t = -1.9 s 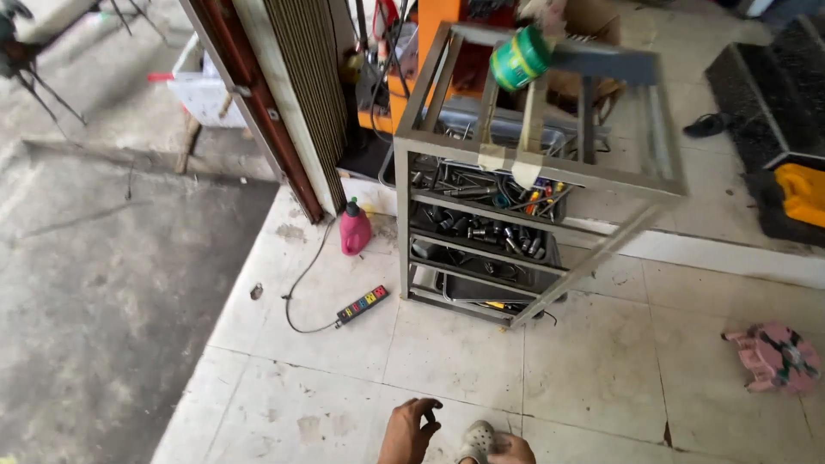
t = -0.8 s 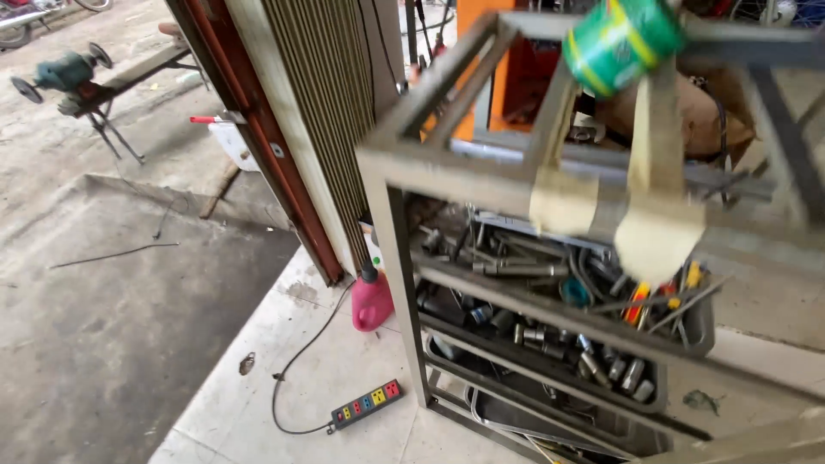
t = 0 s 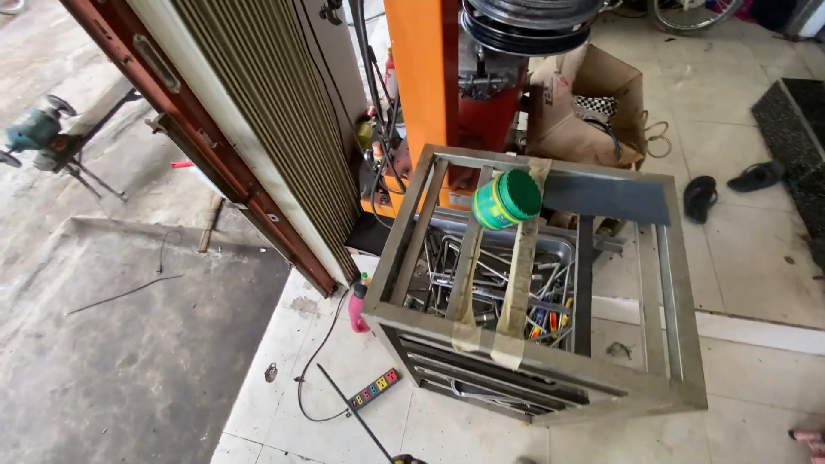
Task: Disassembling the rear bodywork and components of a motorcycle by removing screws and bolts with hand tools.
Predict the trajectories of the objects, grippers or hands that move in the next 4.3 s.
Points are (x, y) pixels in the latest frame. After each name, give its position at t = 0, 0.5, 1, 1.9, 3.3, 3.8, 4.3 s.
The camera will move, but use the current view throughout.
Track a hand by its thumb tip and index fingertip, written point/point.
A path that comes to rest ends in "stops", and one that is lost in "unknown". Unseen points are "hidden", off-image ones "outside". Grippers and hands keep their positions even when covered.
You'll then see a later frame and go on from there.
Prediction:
long screwdriver with yellow and red handle: hidden (474, 295) (436, 361) outside hidden hidden hidden
right hand: (561, 441)/(563, 426) (578, 305)/(572, 297) (538, 266)/(538, 276) outside unknown

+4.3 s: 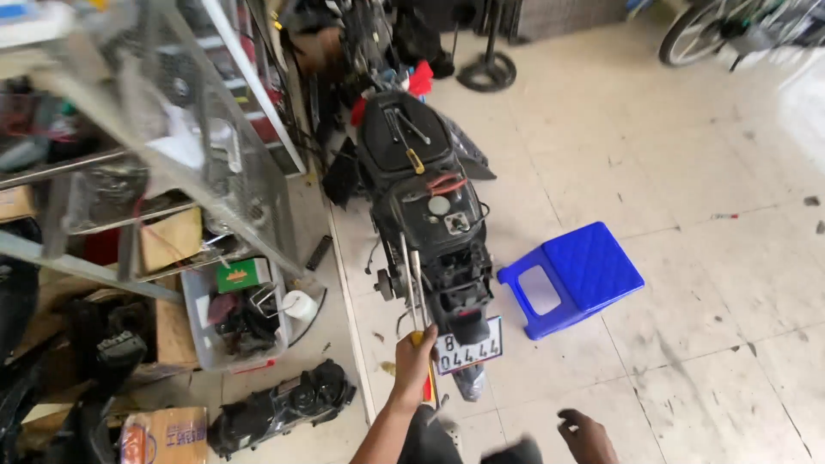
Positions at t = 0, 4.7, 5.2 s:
long screwdriver with yellow and red handle: (418, 333) (526, 371) (520, 372)
steel T-handle socket wrench: (424, 329) (511, 358) (501, 352)
left hand: (435, 326)/(434, 350) (512, 333)/(499, 315) (502, 322)/(508, 332)

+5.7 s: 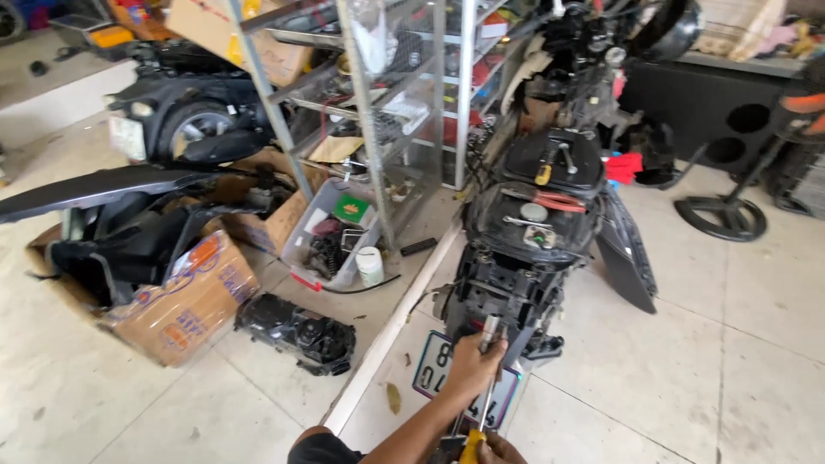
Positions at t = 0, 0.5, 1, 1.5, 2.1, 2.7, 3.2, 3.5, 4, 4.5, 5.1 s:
right hand: (481, 435)/(468, 429) (452, 438)/(456, 431) (473, 448)/(456, 423) (475, 436)/(463, 427) (479, 448)/(462, 423) (477, 434)/(461, 417) (474, 427)/(467, 415) (484, 416)/(478, 403) (483, 414)/(469, 399) (482, 415)/(480, 400) (485, 408)/(476, 401)

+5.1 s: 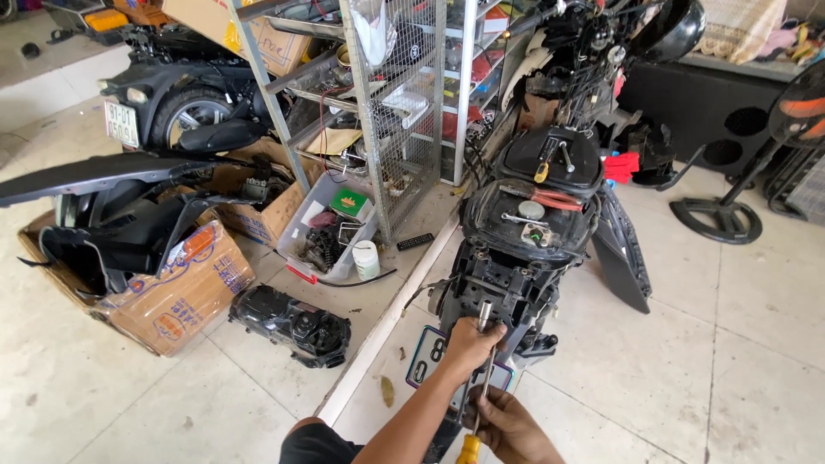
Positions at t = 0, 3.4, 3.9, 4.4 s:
long screwdriver with yellow and red handle: (478, 415) hidden hidden (532, 380)
steel T-handle socket wrench: (470, 366) (459, 252) (456, 242) (432, 369)
left hand: (506, 328)/(508, 340) (506, 236)/(503, 224) (521, 213)/(476, 189) (454, 327)/(454, 315)

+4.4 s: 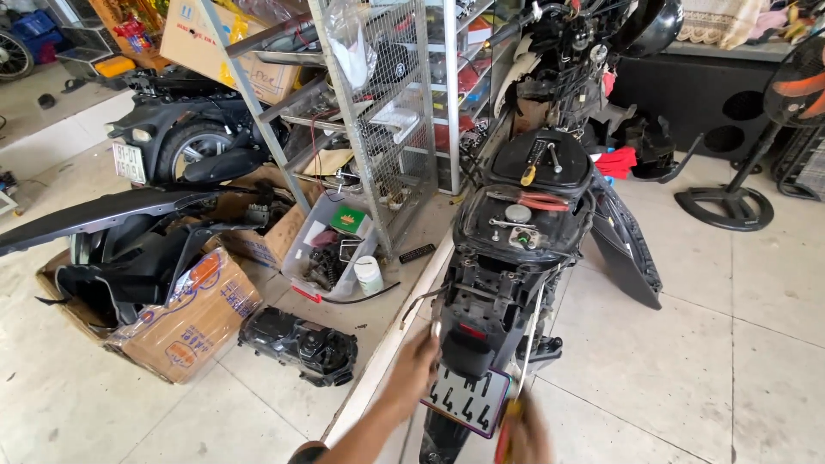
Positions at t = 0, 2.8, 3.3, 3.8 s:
long screwdriver with yellow and red handle: (520, 384) hidden (575, 408) (575, 408)
steel T-handle socket wrench: (419, 380) (444, 398) (438, 392) (420, 404)
left hand: (437, 336)/(440, 324) (458, 336)/(448, 318) unknown

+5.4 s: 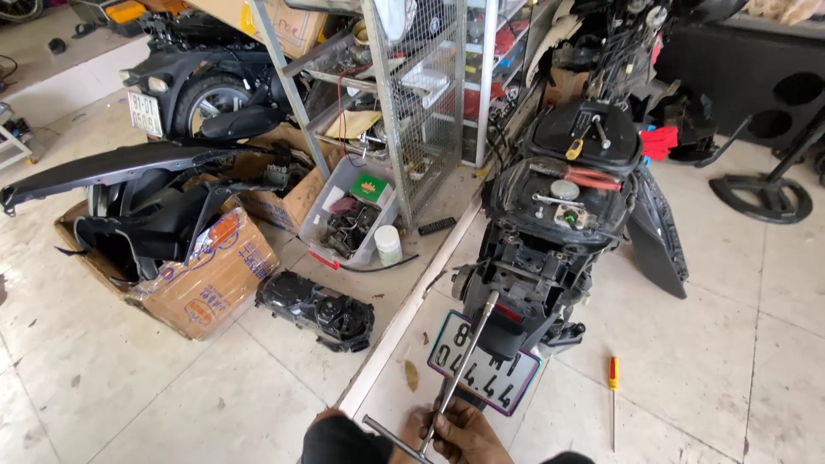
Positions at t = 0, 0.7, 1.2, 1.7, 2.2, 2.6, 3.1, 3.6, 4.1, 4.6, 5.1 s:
steel T-handle socket wrench: (455, 380) (462, 375) (462, 380) (460, 381) (464, 386) (479, 381) (472, 378) (535, 413) (534, 409) (539, 412) (537, 418)
right hand: (435, 417)/(436, 409) (440, 405)/(437, 396) (439, 403)/(437, 396) (447, 407)/(445, 392) (467, 369)/(488, 338) (476, 370)/(488, 344) (465, 384)/(483, 359) (530, 384)/(521, 393) (525, 373)/(524, 397) (528, 375)/(522, 396) (528, 379)/(527, 404)

